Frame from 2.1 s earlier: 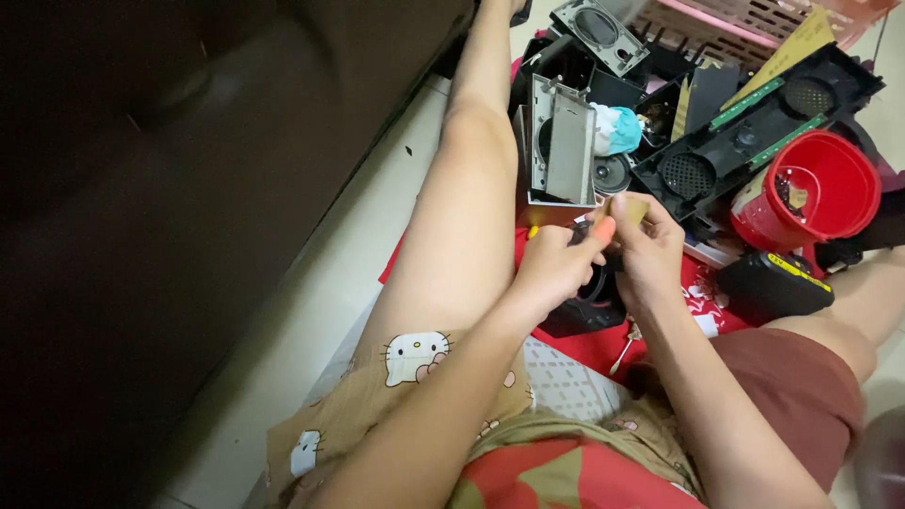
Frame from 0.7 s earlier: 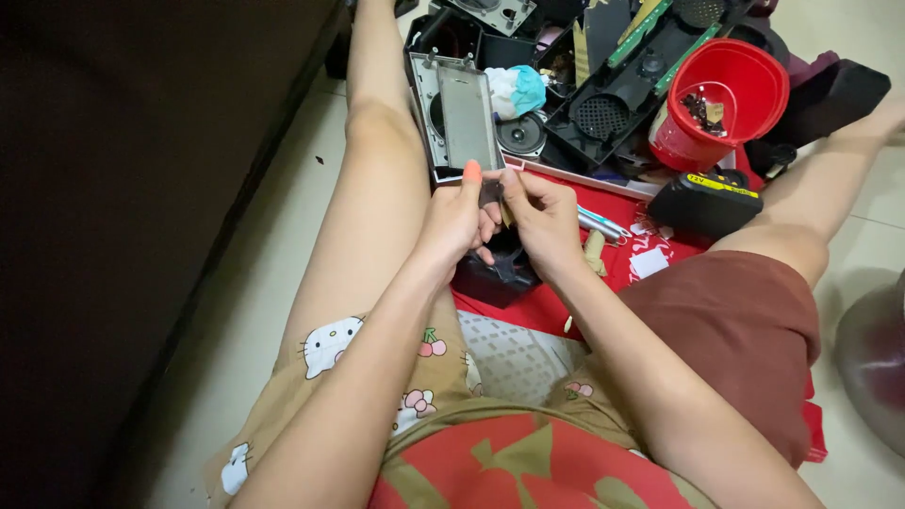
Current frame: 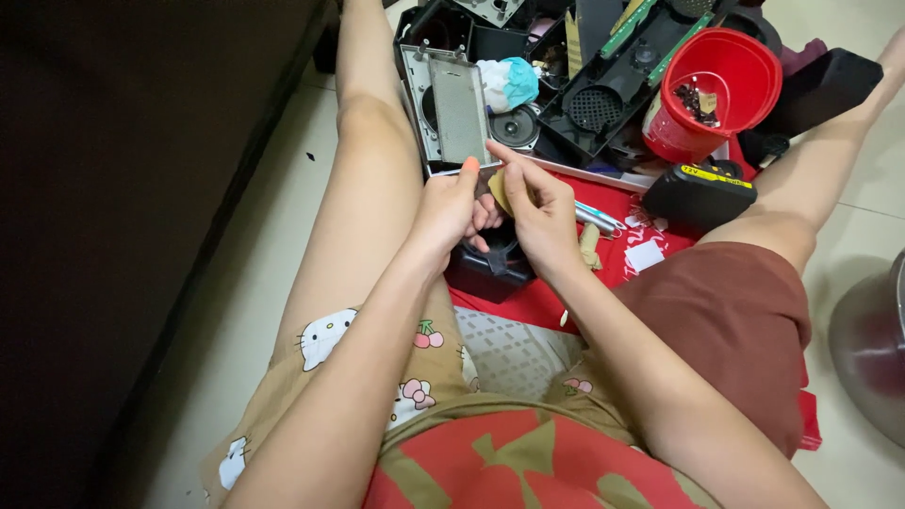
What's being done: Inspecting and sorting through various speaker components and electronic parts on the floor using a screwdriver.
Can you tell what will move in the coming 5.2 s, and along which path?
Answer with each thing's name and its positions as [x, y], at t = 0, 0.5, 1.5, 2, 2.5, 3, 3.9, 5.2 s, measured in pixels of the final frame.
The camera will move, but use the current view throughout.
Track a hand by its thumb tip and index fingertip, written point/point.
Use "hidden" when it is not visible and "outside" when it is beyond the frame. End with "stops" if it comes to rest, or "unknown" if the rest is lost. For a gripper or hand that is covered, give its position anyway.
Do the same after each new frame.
gray metal ring bracket with tabs: [492, 226] [492, 224] [526, 217] [533, 212] [524, 209] [519, 214] [517, 215] [522, 220]
small piece of yellow sandpaper: [499, 191] [497, 202] [569, 204] [721, 212] hidden hidden hidden hidden
left hand: [472, 160]/[492, 206] [474, 158]/[488, 204] [500, 154]/[516, 199] [504, 146]/[522, 188] [508, 147]/[522, 193] [502, 157]/[517, 199] [501, 162]/[515, 202] [502, 165]/[516, 208]
right hand: [510, 166]/[490, 144] [507, 173]/[490, 146] [585, 181]/[563, 176] [735, 203]/[715, 219] [765, 250]/[832, 217] [791, 275]/[844, 233] [773, 267]/[786, 257] [793, 275]/[874, 236]

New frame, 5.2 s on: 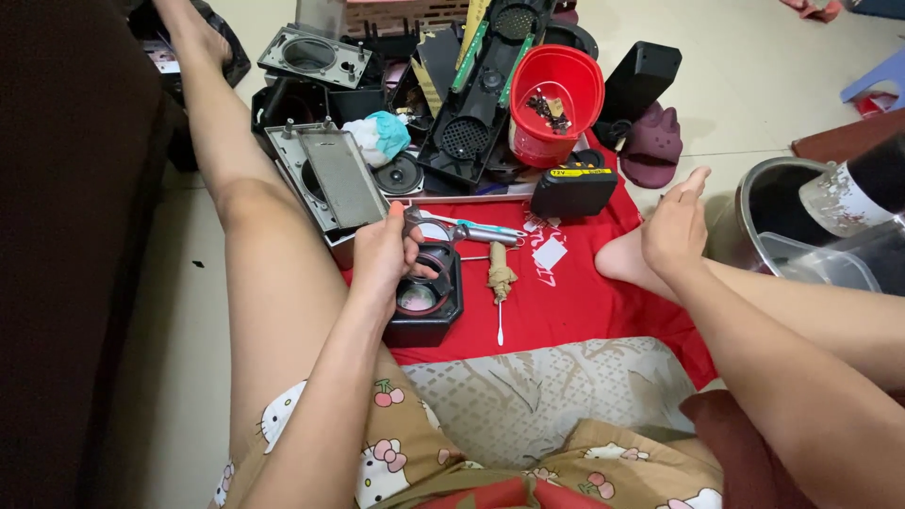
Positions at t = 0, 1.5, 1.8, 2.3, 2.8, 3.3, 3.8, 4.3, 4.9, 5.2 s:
gray metal ring bracket with tabs: [426, 247] [448, 224] [444, 228] [448, 221] [459, 219] [460, 228] [446, 248] [448, 255] [442, 252] [440, 253]
small piece of yellow sandpaper: hidden [498, 231] [490, 245] [495, 240] [507, 243] [497, 256] [490, 250] [503, 248] [477, 239] [478, 217]
left hand: [390, 203]/[417, 238] [309, 269]/[281, 276] [240, 242]/[213, 245] [251, 247]/[226, 253] [251, 238]/[233, 239] [417, 210]/[399, 248] [426, 242]/[443, 243] [423, 245]/[443, 253] stops
right hand: [662, 220]/[704, 172] [489, 203]/[481, 215] [482, 221]/[473, 231] [489, 215]/[478, 227] [503, 217]/[486, 225] [492, 234]/[482, 228] [486, 233]/[480, 219] [479, 236]/[484, 238] [475, 227]/[487, 218] [484, 219]/[485, 220]

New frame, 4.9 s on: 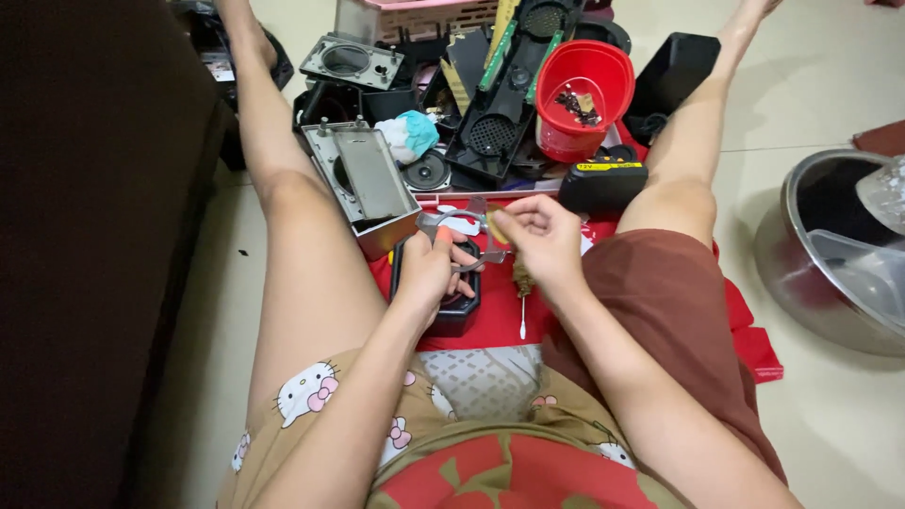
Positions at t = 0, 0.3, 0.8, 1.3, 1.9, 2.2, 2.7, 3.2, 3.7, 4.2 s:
small piece of yellow sandpaper: [498, 226] [499, 204] [491, 221] [488, 231] [481, 239] [495, 223] [496, 223] [496, 223] [495, 223] [482, 235]
right hand: [496, 214]/[508, 206] [504, 206]/[506, 208] [499, 216]/[504, 209] [491, 224]/[499, 218] [482, 234]/[490, 224] [499, 219]/[506, 214] [495, 219]/[505, 214] [497, 219]/[506, 215] [494, 221]/[504, 216] [483, 234]/[491, 223]

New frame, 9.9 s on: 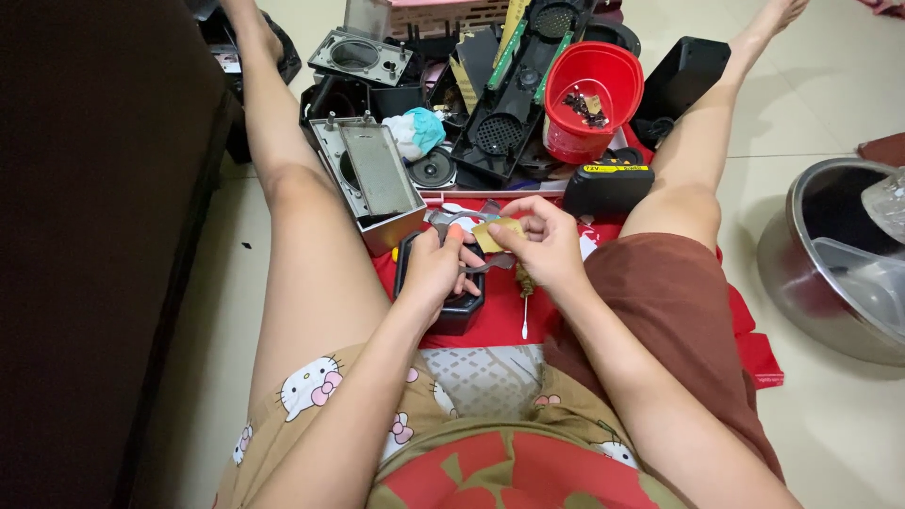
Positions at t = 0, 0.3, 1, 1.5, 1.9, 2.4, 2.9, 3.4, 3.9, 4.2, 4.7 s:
gray metal ring bracket with tabs: [471, 240] [472, 242] [471, 241] [472, 242] [472, 240] [473, 240] [473, 240] [483, 242] [485, 245] [491, 256] [491, 255]
left hand: [451, 227]/[469, 240] [452, 226]/[470, 241] [452, 227]/[471, 240] [452, 225]/[469, 240] [452, 226]/[470, 241] [450, 225]/[469, 240] [450, 225]/[470, 240] [492, 262]/[482, 241] [477, 243]/[482, 241] [485, 255]/[492, 243] [483, 252]/[485, 244]

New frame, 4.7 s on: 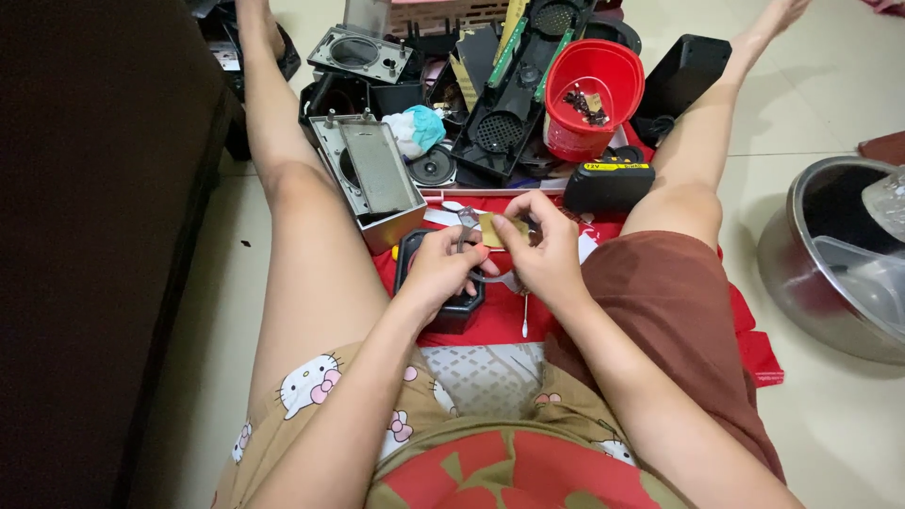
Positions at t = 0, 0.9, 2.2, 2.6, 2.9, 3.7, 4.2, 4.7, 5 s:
gray metal ring bracket with tabs: [491, 253] [493, 252] [507, 228] [502, 224] [503, 226] [490, 242] [478, 254] stops
small piece of yellow sandpaper: [498, 230] [497, 223] [528, 199] [512, 205] [517, 201] [515, 206] [492, 228] [500, 217] [513, 211]
left hand: [482, 250]/[485, 242] [480, 244]/[485, 242] [483, 230]/[489, 233] [476, 218]/[487, 218] [475, 218]/[497, 222] [480, 226]/[496, 232] [459, 218]/[479, 234] [445, 214]/[468, 227] [452, 212]/[476, 234]
right hand: [496, 218]/[503, 217] [503, 213]/[508, 210] [537, 194]/[542, 192] [521, 200]/[529, 197] [530, 199]/[537, 197] [529, 205]/[534, 202] [495, 228]/[502, 223] [510, 218]/[518, 214] [517, 209]/[526, 206]

